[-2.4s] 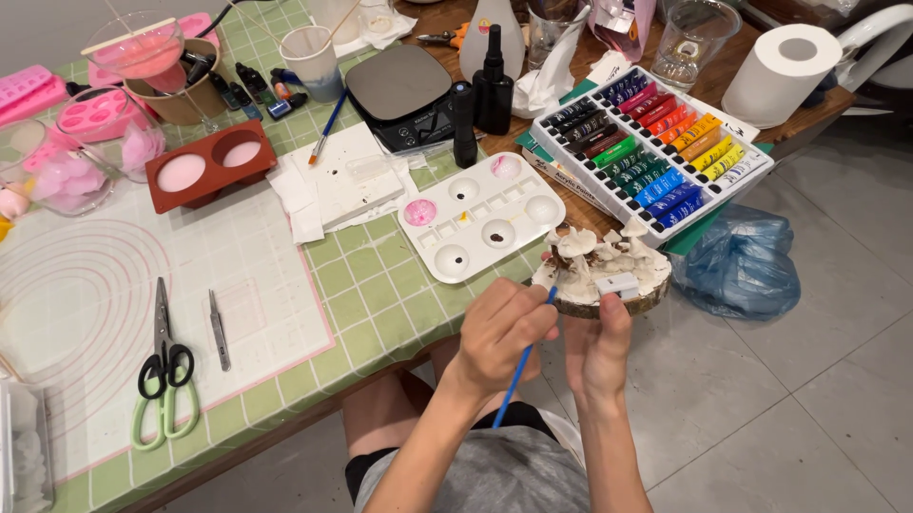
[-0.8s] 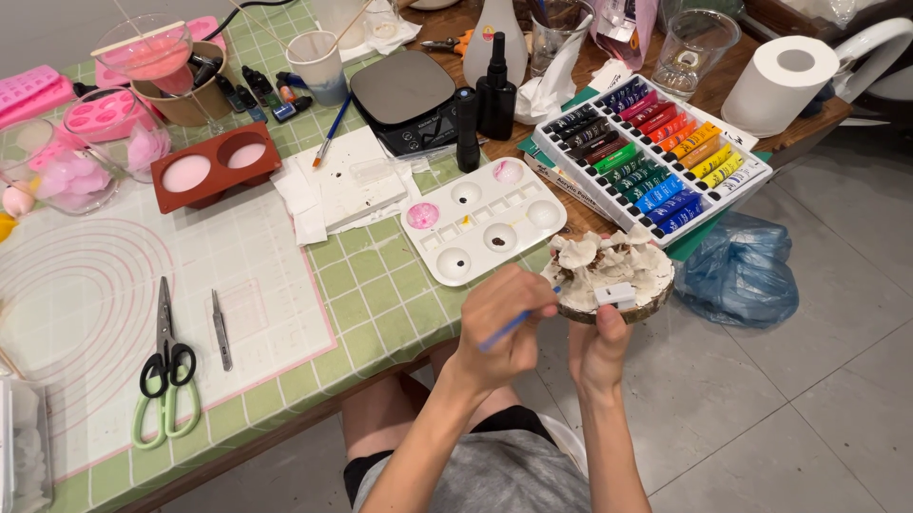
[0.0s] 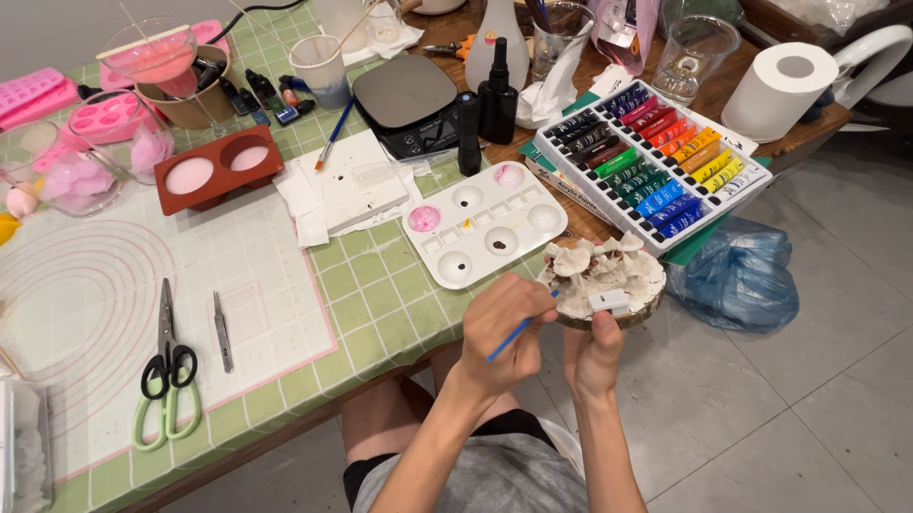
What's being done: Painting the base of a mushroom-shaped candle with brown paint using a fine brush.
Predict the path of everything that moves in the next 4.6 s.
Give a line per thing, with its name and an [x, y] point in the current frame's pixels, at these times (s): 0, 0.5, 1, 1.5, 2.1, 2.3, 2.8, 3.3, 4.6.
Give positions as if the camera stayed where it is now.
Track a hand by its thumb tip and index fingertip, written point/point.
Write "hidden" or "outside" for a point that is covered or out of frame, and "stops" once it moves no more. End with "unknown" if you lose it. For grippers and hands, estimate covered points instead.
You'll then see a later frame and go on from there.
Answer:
white mushroom sculpture on wood slice: [602, 282] [598, 280] [589, 275] [586, 275] [618, 272] [611, 279] [593, 285] [612, 276] [575, 292]
fine blue paintbrush: [522, 326] [507, 301] [512, 334] [513, 319] [435, 242] [454, 241] [460, 239] [440, 237] [522, 333]
left hand: [540, 311]/[547, 308] [536, 288]/[534, 297] [541, 306]/[545, 307] [550, 301]/[546, 310] [447, 233]/[457, 239] [466, 236]/[471, 237] [471, 235]/[473, 237] [449, 232]/[459, 235] [556, 311]/[554, 311]
right hand: [603, 316]/[602, 252] [600, 309]/[595, 250] [664, 279]/[575, 238] [659, 276]/[571, 239] [686, 259]/[624, 230] [643, 293]/[603, 245] [665, 254]/[562, 241] [667, 289]/[602, 236] [619, 265]/[558, 259]

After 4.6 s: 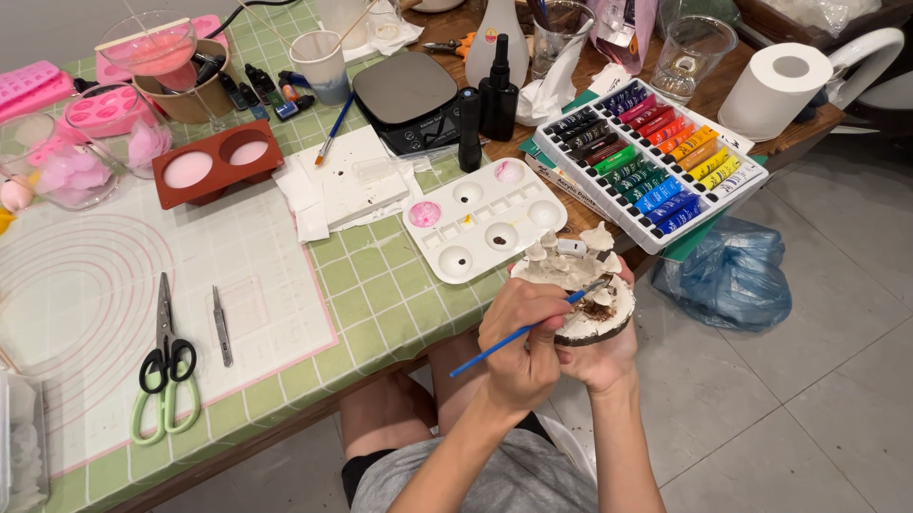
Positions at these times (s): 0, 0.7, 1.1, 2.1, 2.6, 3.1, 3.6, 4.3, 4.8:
white mushroom sculpture on wood slice: [578, 289] [580, 282] [571, 278] [575, 268] [582, 267] [579, 264] [581, 264] [591, 264] [604, 267]
fine blue paintbrush: [528, 328] [531, 283] [569, 348] [551, 294] [549, 287] [519, 254] [521, 256] [520, 309] [471, 277]
left hand: [562, 306]/[560, 306] [561, 269]/[559, 280] [587, 323]/[581, 320] [567, 281]/[562, 287] [564, 278]/[561, 283] [543, 260]/[546, 264] [541, 253]/[547, 259] [545, 282]/[544, 291] [493, 269]/[510, 275]
right hand: [622, 262]/[562, 256] [624, 262]/[564, 247] [632, 263]/[548, 248] [623, 267]/[581, 244] [623, 269]/[583, 239] [614, 266]/[573, 236] [616, 267]/[576, 239] [612, 273]/[586, 245] [591, 284]/[599, 244]

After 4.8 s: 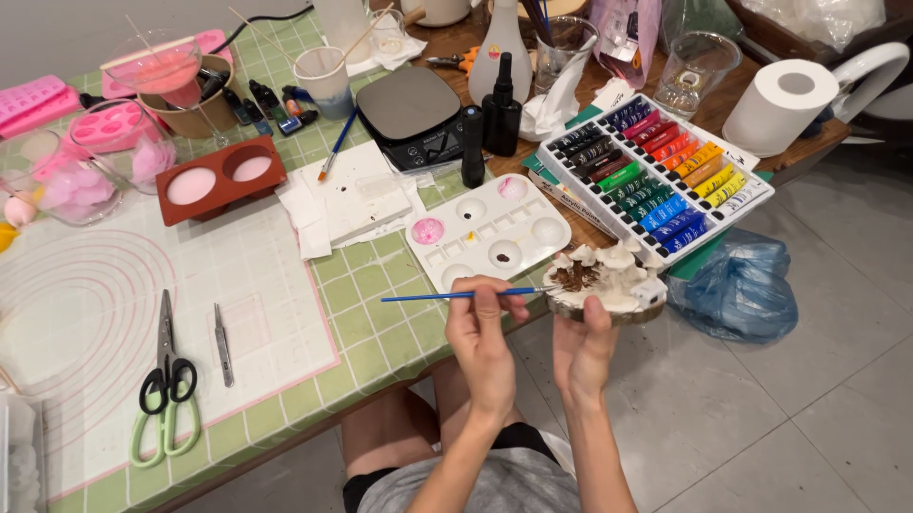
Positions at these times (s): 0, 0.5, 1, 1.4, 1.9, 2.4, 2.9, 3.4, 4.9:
white mushroom sculpture on wood slice: [606, 284] [603, 301] [589, 228] [545, 158] [570, 202] [570, 219] [561, 220] [575, 220] [544, 239]
fine blue paintbrush: [471, 295] [474, 293] [468, 210] [442, 140] [447, 166] [464, 165] [463, 170] [455, 188] [479, 185]
left hand: [493, 288]/[510, 293] [470, 285]/[491, 291] [459, 200]/[476, 208] [433, 126]/[449, 138] [456, 158]/[469, 166] [483, 160]/[494, 167] [482, 164]/[493, 171] [463, 183]/[465, 192] [502, 182]/[501, 183]
right hand: [593, 301]/[601, 259] [696, 366]/[657, 257] [675, 243]/[615, 178] [618, 180]/[561, 120] [571, 239]/[585, 189] [560, 258]/[568, 214] [547, 255]/[564, 215] [561, 257]/[571, 211] [502, 284]/[517, 232]

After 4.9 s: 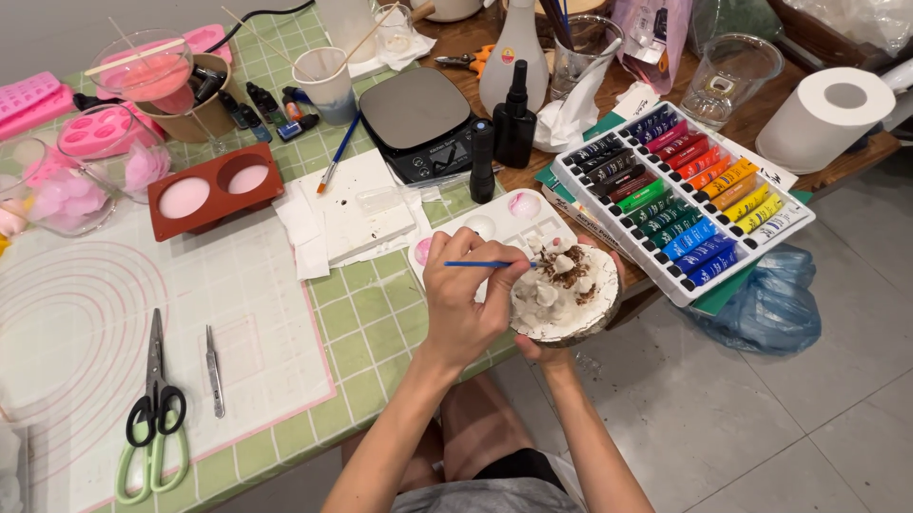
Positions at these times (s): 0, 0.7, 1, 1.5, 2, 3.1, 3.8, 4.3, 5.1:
fine blue paintbrush: [494, 265] [509, 273] [509, 274] [503, 293] [507, 305] [513, 319] [505, 309] [501, 271] [501, 253]
left hand: [521, 262]/[520, 264] [536, 265]/[531, 270] [537, 263]/[530, 268] [521, 282]/[526, 283] [509, 296]/[530, 287] [518, 308]/[532, 292] [528, 289]/[530, 290] [525, 266]/[529, 271] [527, 256]/[527, 264]
right hand: [515, 341]/[533, 279] [518, 336]/[546, 265] [518, 337]/[550, 265] [520, 332]/[552, 270] [519, 332]/[553, 272] [523, 334]/[558, 271] [517, 335]/[555, 273] [520, 339]/[562, 264] [519, 340]/[541, 277]

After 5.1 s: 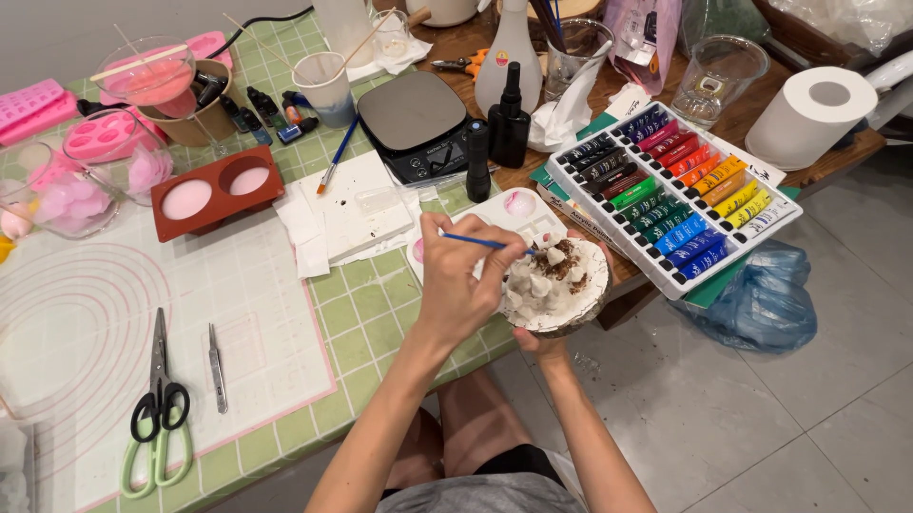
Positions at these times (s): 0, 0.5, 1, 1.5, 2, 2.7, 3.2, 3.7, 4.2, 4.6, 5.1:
white mushroom sculpture on wood slice: [555, 284] [556, 286] [572, 272] [595, 273] [596, 266] [597, 264] [599, 262] [600, 260] [589, 255] stops
fine blue paintbrush: [494, 245] [475, 254] [361, 257] [464, 275] [476, 280] [489, 304] [499, 300] [496, 296] [502, 297] [502, 294] [501, 302]
left hand: [519, 248]/[519, 256] [505, 259]/[507, 270] [393, 245]/[412, 252] [485, 274]/[483, 277] [490, 278]/[487, 282] [513, 284]/[518, 284] [523, 281]/[526, 281] stops
right hand: [515, 334]/[536, 272] [508, 332]/[538, 266] [545, 313]/[584, 269] [599, 314]/[608, 253] [594, 308]/[602, 251] [615, 303]/[603, 242] [618, 302]/[603, 241] [613, 299]/[597, 241] [579, 291]/[607, 247] [578, 290]/[608, 246] [595, 290]/[610, 249]

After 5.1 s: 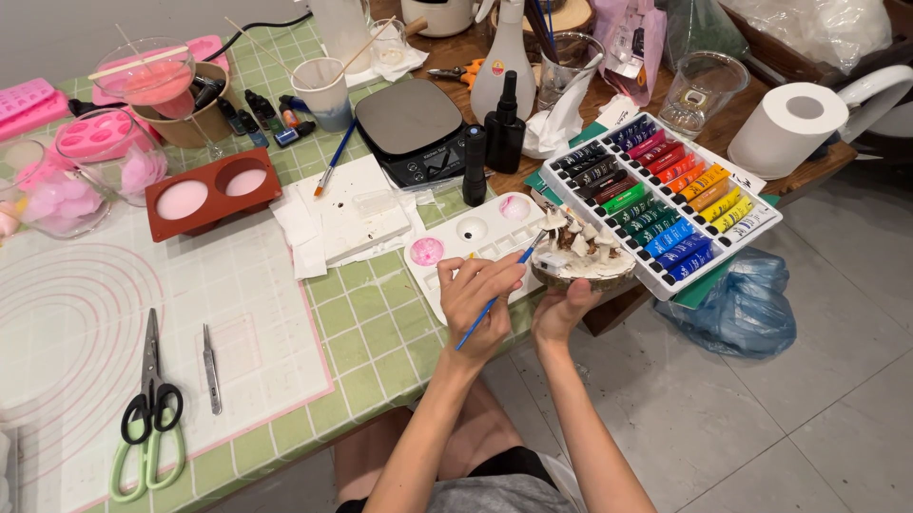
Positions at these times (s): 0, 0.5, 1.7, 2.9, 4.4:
white mushroom sculpture on wood slice: [582, 254] [582, 254] [586, 270] [596, 264] [591, 270]
fine blue paintbrush: [498, 295] [479, 283] [472, 278] [497, 295] [513, 294]
left hand: [514, 274]/[519, 270] [503, 267]/[509, 265] [495, 275]/[503, 277] [520, 281]/[525, 282] [528, 289]/[535, 292]
right hand: [585, 287]/[598, 249] [590, 291]/[589, 247] [625, 309]/[603, 237] [651, 298]/[611, 231] [647, 304]/[604, 234]

